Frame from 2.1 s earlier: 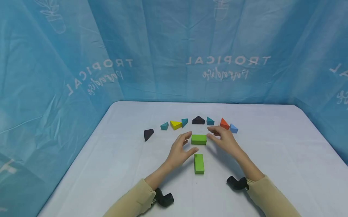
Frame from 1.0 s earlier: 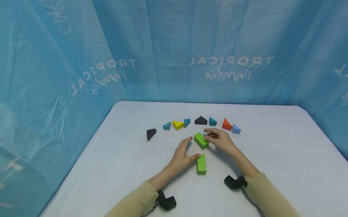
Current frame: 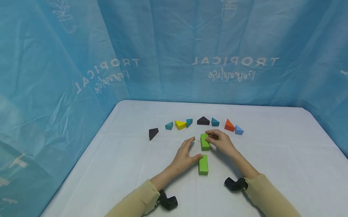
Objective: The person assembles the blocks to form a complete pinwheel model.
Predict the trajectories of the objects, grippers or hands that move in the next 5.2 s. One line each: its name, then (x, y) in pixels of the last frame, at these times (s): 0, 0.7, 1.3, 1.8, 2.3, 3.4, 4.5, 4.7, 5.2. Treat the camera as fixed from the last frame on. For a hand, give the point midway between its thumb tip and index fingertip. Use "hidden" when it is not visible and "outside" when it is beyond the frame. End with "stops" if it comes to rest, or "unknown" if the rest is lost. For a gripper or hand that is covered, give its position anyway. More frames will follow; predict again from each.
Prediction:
green rectangular block: (205, 142) (202, 147) (203, 149) stops
light blue triangular block: (239, 130) (239, 130) (239, 130) (239, 130) (239, 130) (239, 130) (240, 128) (242, 125) (230, 121)
right hand: (201, 135) (198, 142) (199, 144) (199, 145) (200, 145) (236, 128) (235, 127) (237, 125) (225, 121)

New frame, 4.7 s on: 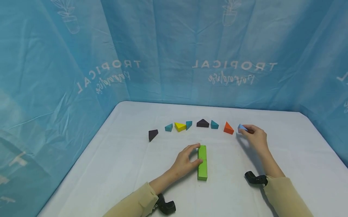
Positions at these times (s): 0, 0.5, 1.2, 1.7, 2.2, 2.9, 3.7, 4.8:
light blue triangular block: (241, 128) (229, 123) (208, 129) (203, 135) (201, 138) (202, 139) (200, 141) (201, 143)
right hand: (236, 127) (224, 123) (204, 129) (198, 135) (197, 135) (196, 133) (195, 138) (227, 121)

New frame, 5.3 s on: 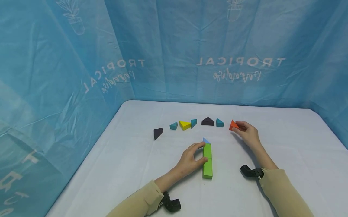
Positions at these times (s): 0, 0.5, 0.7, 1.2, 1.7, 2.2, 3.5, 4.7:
orange triangular block: (234, 125) (233, 125) (233, 125) (234, 125) (235, 120) (222, 127) (211, 139) (211, 141)
right hand: (230, 125) (229, 125) (229, 126) (228, 125) (230, 121) (218, 127) (209, 135) (206, 138)

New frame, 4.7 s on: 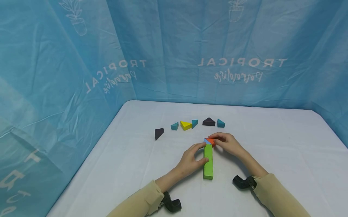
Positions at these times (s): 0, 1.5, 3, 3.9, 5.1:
teal triangular block: (221, 124) (220, 123) (220, 120) (207, 130) (206, 134)
right hand: (207, 139) (214, 121) (214, 120) (202, 130) (199, 129)

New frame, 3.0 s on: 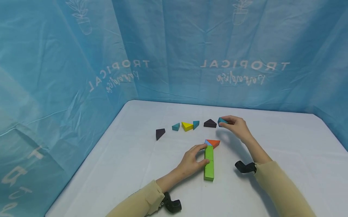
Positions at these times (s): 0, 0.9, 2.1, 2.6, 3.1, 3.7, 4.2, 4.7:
teal triangular block: (221, 121) (209, 131) (208, 136) stops
right hand: (215, 121) (203, 131) (201, 130) (200, 132) (201, 132) (211, 138) (211, 140) (210, 135)

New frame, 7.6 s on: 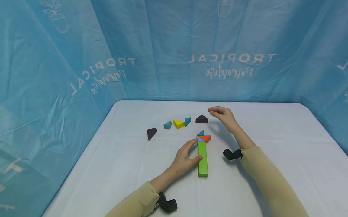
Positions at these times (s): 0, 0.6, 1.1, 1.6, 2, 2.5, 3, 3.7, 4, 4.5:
dark brown triangular block: (202, 119) (202, 119) (202, 120) (202, 119) (205, 118) (207, 117) (208, 119) stops
right hand: (205, 112) (200, 116) (200, 116) (196, 117) (200, 116) (203, 117) stops

